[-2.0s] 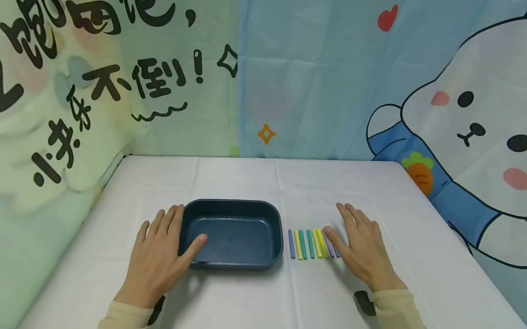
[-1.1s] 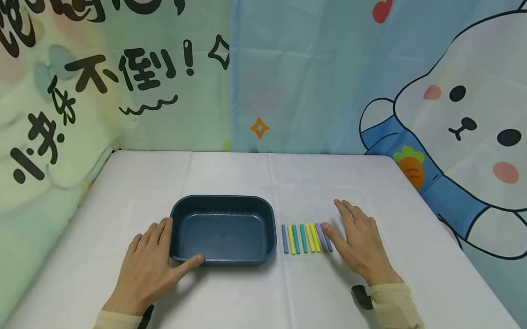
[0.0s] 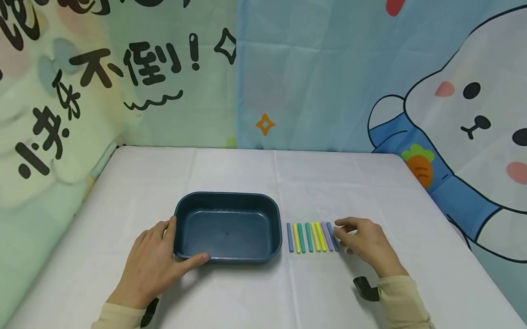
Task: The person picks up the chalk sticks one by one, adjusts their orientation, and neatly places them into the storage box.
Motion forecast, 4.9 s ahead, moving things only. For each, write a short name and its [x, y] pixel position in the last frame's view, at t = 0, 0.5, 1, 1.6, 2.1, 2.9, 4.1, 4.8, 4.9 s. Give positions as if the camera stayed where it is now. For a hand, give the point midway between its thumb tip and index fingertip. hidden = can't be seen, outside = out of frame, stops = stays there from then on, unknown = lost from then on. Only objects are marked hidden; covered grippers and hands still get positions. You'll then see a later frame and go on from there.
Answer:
blue chalk stick: [333, 237] [333, 237] [333, 236] [332, 229] [309, 213] [244, 206] [206, 221] [203, 231] [203, 231]
right hand: [347, 224] [345, 227] [345, 229] [345, 222] [323, 208] [264, 200] [228, 215] [226, 225] [226, 225]

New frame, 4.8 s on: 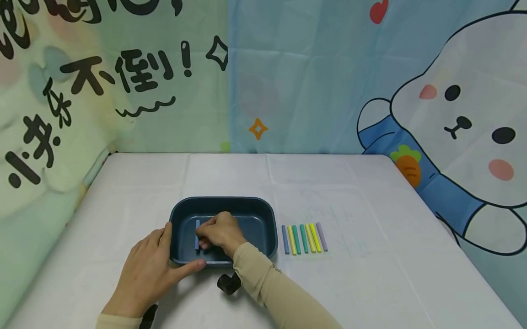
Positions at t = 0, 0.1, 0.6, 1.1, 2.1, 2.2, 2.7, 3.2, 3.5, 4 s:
right hand: [220, 228] [221, 229] [224, 231] [223, 231] [220, 226] [222, 225] [234, 219] [242, 214] [249, 211] [266, 207]

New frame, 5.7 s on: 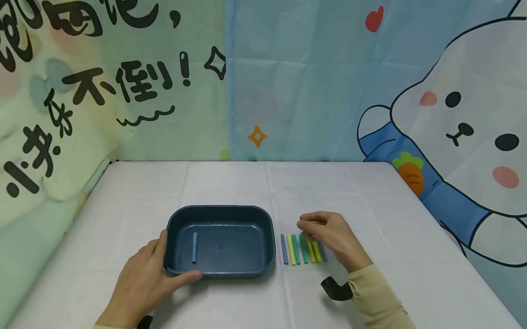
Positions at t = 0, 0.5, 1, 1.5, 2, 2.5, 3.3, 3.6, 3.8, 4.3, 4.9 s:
purple chalk stick: [322, 249] [322, 249] [322, 249] [322, 249] [322, 249] [322, 246] [320, 240] [318, 237] [315, 234] [304, 230] [288, 224]
right hand: [314, 216] [325, 221] [333, 226] [334, 229] [334, 234] [334, 235] [333, 228] [331, 226] [329, 222] [320, 218] [305, 212]

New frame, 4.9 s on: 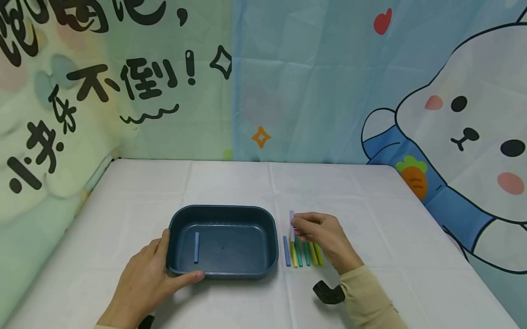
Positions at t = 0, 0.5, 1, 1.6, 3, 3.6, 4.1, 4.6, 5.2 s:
purple chalk stick: [292, 226] [279, 221] [260, 219] [247, 221] [211, 228] [207, 233] [205, 239] [204, 243] [202, 245]
right hand: [308, 214] [295, 210] [278, 209] [265, 210] [234, 219] [230, 223] [226, 228] [226, 234] [225, 236]

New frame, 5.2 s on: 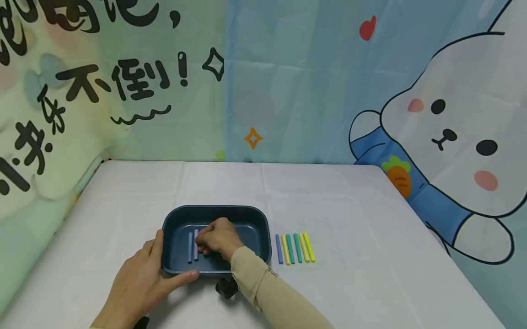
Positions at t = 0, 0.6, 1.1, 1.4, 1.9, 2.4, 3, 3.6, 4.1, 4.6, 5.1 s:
right hand: [219, 235] [216, 233] [213, 234] [219, 230] [229, 224] [245, 218] [271, 213] [297, 213] [314, 220] [322, 228] [323, 234]

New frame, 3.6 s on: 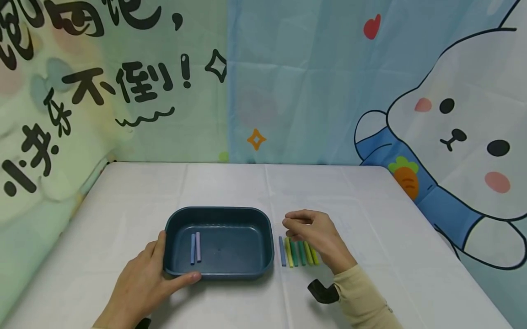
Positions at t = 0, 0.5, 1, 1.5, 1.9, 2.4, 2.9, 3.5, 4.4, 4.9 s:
yellow chalk stick: [315, 252] [315, 252] [315, 252] [315, 252] [313, 249] [313, 248] [314, 247] [309, 242] [296, 236] [284, 232]
right hand: [300, 215] [318, 222] [326, 230] [327, 236] [325, 238] [325, 238] [328, 236] [323, 230] [310, 224] [300, 220]

